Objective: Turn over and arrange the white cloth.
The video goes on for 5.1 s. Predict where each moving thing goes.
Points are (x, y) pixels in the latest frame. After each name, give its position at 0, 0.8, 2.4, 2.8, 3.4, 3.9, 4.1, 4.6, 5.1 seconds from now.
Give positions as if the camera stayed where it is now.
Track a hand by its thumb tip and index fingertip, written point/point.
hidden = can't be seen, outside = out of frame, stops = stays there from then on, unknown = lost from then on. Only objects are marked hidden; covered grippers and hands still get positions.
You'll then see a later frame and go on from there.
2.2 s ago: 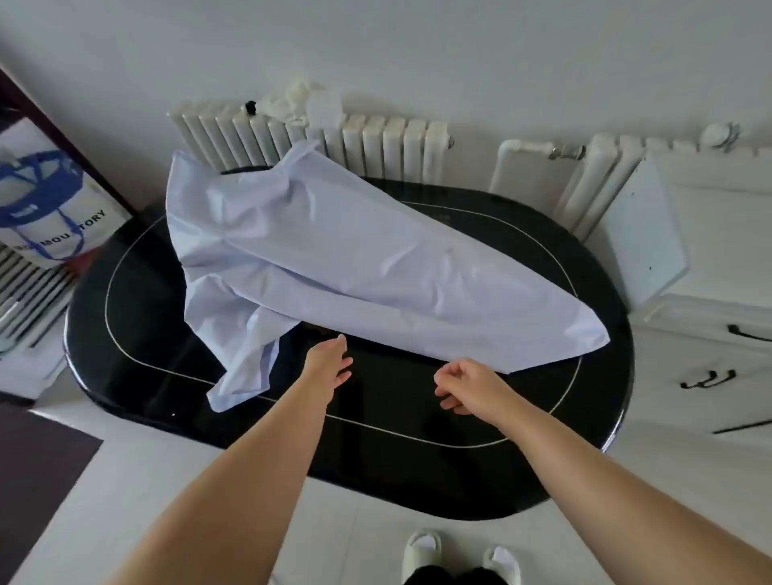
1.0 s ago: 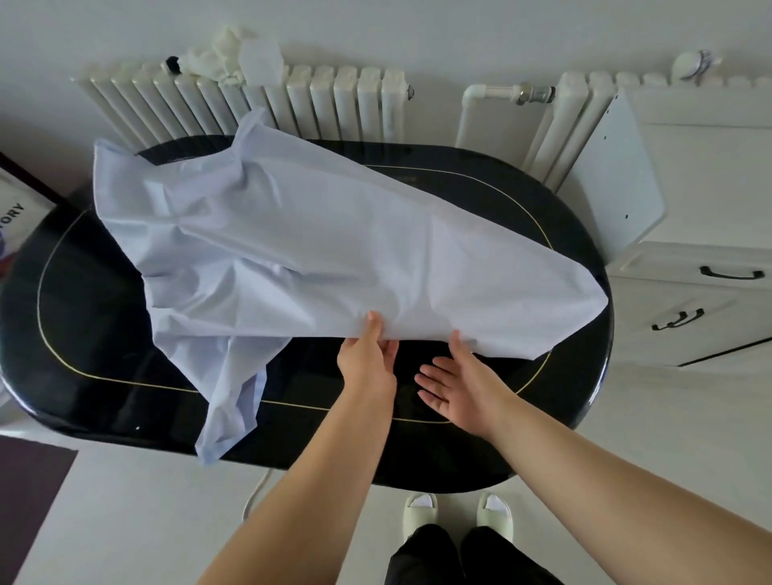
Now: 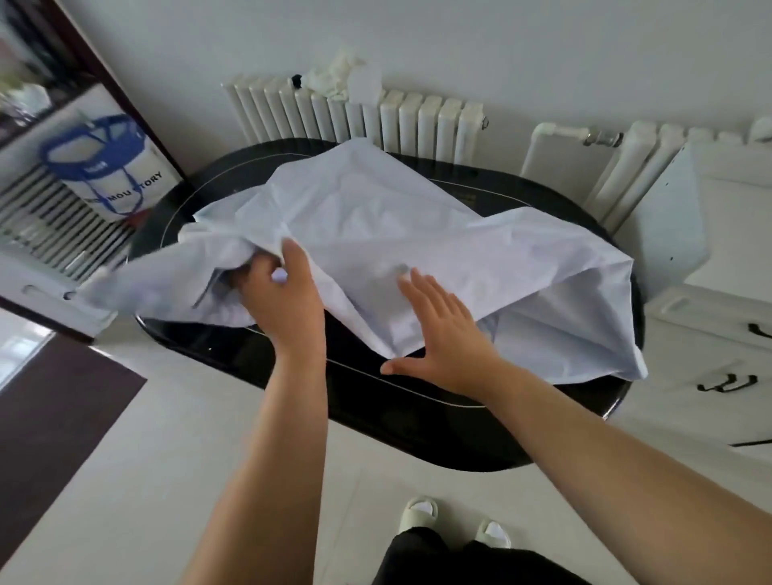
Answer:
white and blue checked cloth: (368, 251) (378, 243) (500, 319) (640, 420) outside outside outside outside outside
left hand: (283, 235)/(294, 238) (391, 261)/(370, 253) outside outside unknown
right hand: (378, 359)/(402, 267) (447, 256)/(449, 254) unknown

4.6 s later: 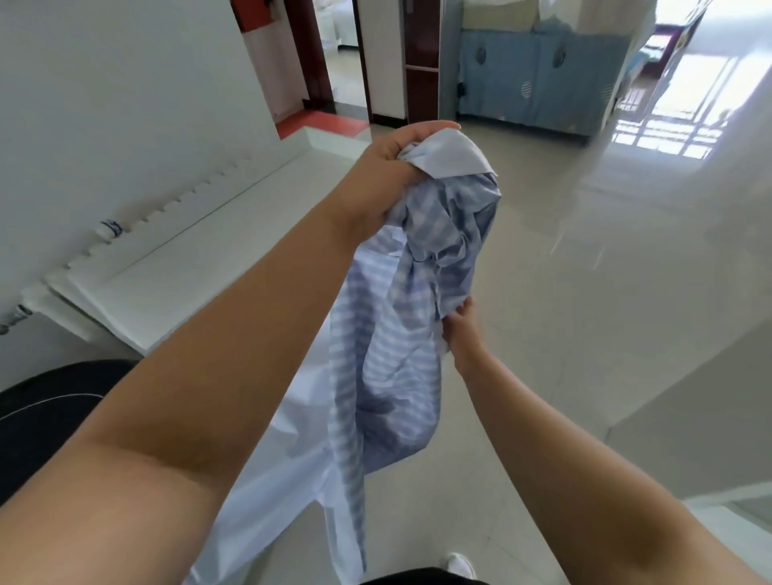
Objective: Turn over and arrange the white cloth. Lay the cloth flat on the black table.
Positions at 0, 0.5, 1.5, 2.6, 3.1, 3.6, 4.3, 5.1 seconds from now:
white and blue checked cloth: (368, 362) (402, 391) (409, 406) (300, 371) (227, 484) (234, 493) (186, 519) (217, 523)
left hand: (435, 174)/(456, 136) (377, 203)/(395, 191) (394, 284)/(376, 285) (222, 262)/(217, 271) (240, 333)/(279, 323) (242, 356)/(246, 363) (215, 413)/(237, 420) (225, 393)/(227, 400)
right hand: (434, 312)/(441, 294) (533, 284)/(529, 279) (368, 242)/(360, 239) (399, 349)/(392, 360) (238, 338)/(239, 344) (342, 431)/(359, 409) (268, 411)/(275, 421) (272, 411)/(303, 392)

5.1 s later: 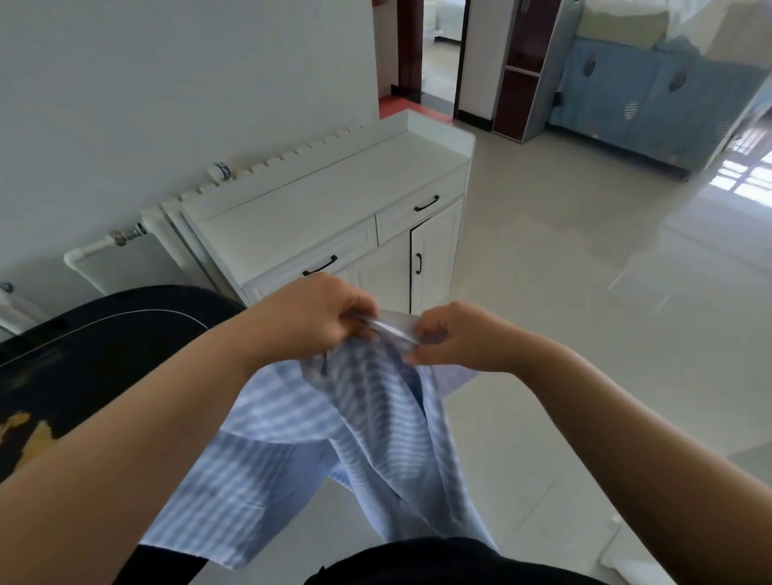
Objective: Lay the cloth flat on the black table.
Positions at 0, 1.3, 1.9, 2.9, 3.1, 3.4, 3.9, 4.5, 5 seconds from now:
white and blue checked cloth: (344, 440) (313, 455) (346, 462) (397, 402) (404, 392) (401, 384) (394, 381) stops
left hand: (368, 329)/(372, 335) (340, 358)/(355, 370) (398, 362)/(375, 345) (437, 302)/(416, 311) (426, 296)/(406, 308) (423, 303)/(412, 313) (399, 296)/(394, 298) (390, 285)/(390, 259) (391, 279)/(395, 249)
right hand: (399, 357)/(422, 349) (382, 358)/(370, 365) (357, 330)/(362, 327) (419, 296)/(449, 296) (433, 280)/(447, 272) (447, 270)/(429, 296) (425, 266)/(424, 286) (419, 247)/(414, 257) (418, 235)/(418, 248)

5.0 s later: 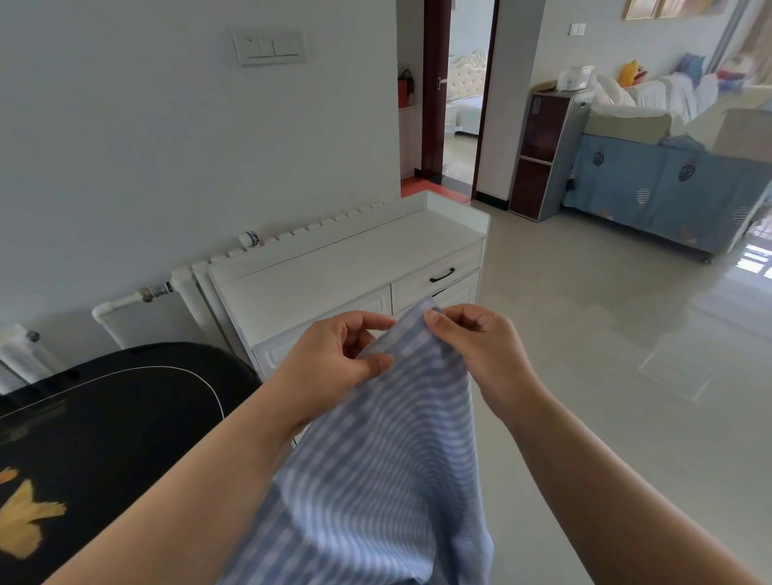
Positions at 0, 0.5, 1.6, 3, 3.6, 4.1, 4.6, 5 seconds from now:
white and blue checked cloth: (386, 470) (386, 471) (424, 424) (472, 432) (488, 456) (487, 424) (453, 379) (434, 382)
left hand: (394, 356)/(399, 325) (407, 341)/(383, 315) (367, 389)/(355, 411) (298, 363)/(307, 342) (349, 393)/(325, 407) (310, 306)/(323, 320) (345, 176)/(325, 178) (327, 227)/(309, 209)
right hand: (423, 312)/(423, 325) (433, 264)/(429, 269) (520, 170)/(514, 188) (632, 188)/(627, 201) (664, 187)/(653, 200) (745, 170)/(739, 178) outside/(766, 211) (723, 192)/(718, 201)

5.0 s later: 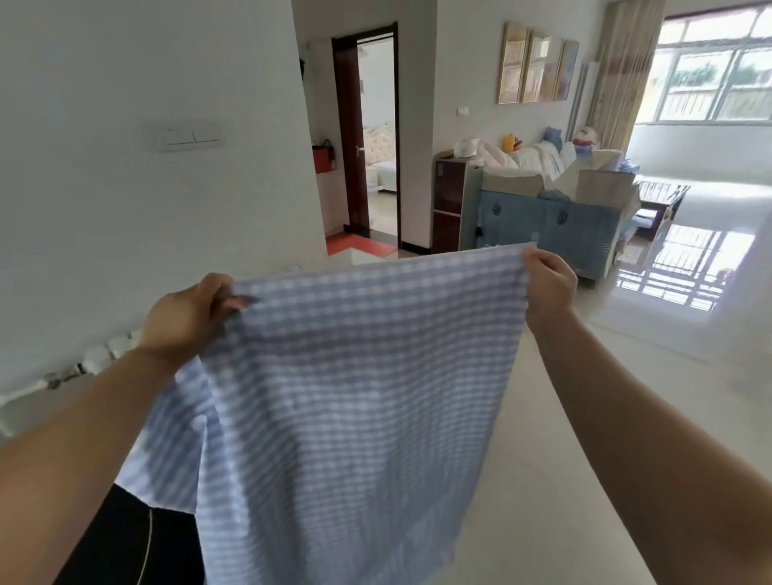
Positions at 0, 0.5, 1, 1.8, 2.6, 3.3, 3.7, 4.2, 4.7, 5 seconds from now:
white and blue checked cloth: (344, 416) (362, 420) (378, 424) (364, 480) (392, 480) (386, 490) (376, 471) (375, 449) (347, 443) (340, 447)
left hand: (243, 299)/(228, 284) (242, 316)/(234, 332) (256, 327)/(252, 349) (392, 326)/(379, 356) (294, 368)/(330, 379) (338, 410)/(315, 412) (310, 470)/(293, 469) (225, 457)/(216, 468) (188, 318)/(177, 324) (187, 348)/(152, 323)
right hand: (523, 251)/(520, 258) (517, 246)/(510, 253) (522, 256)/(516, 264) (378, 379)/(382, 382) (376, 348)/(373, 356) (400, 348)/(409, 361) (400, 326)/(402, 337) (439, 305)/(433, 316) (455, 300)/(455, 315) (456, 311)/(453, 321)

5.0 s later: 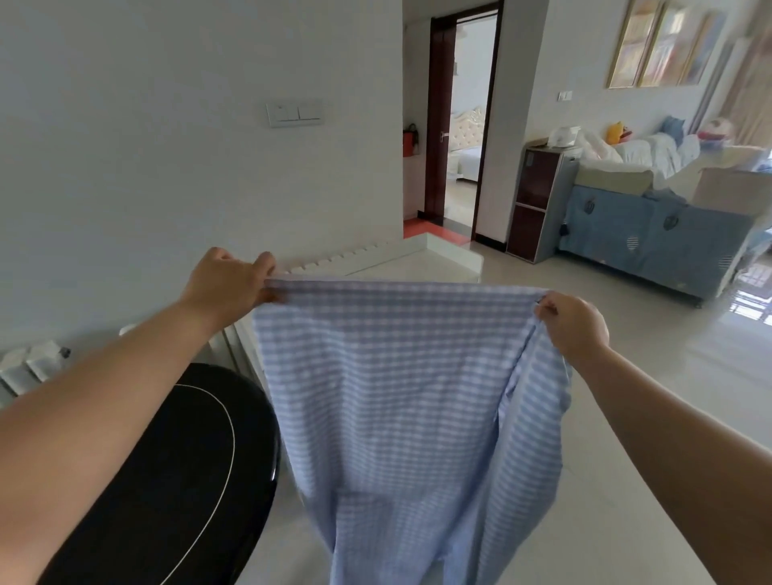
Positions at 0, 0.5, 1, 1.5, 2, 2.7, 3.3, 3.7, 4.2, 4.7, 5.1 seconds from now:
white and blue checked cloth: (410, 416) (443, 429) (446, 425) (459, 436) (450, 425) (436, 395) (418, 413) (435, 400) (428, 453) (423, 483) (420, 476)
left hand: (289, 302)/(263, 276) (251, 340)/(268, 335) (300, 350)/(291, 349) (345, 327)/(331, 347) (485, 425)/(456, 413) (330, 402)/(326, 414) (291, 296)/(291, 298) (355, 284)/(356, 283) (435, 332)/(448, 334) (433, 371)/(429, 347) (436, 364)/(415, 346)
right hand: (543, 304)/(538, 315) (540, 303)/(535, 312) (527, 294)/(514, 299) (493, 274)/(489, 287) (480, 269)/(483, 287) (509, 257)/(503, 266) (538, 293)/(537, 300) (555, 282)/(544, 288) (450, 320)/(442, 327) (439, 344)/(425, 350) (438, 351)/(423, 358)

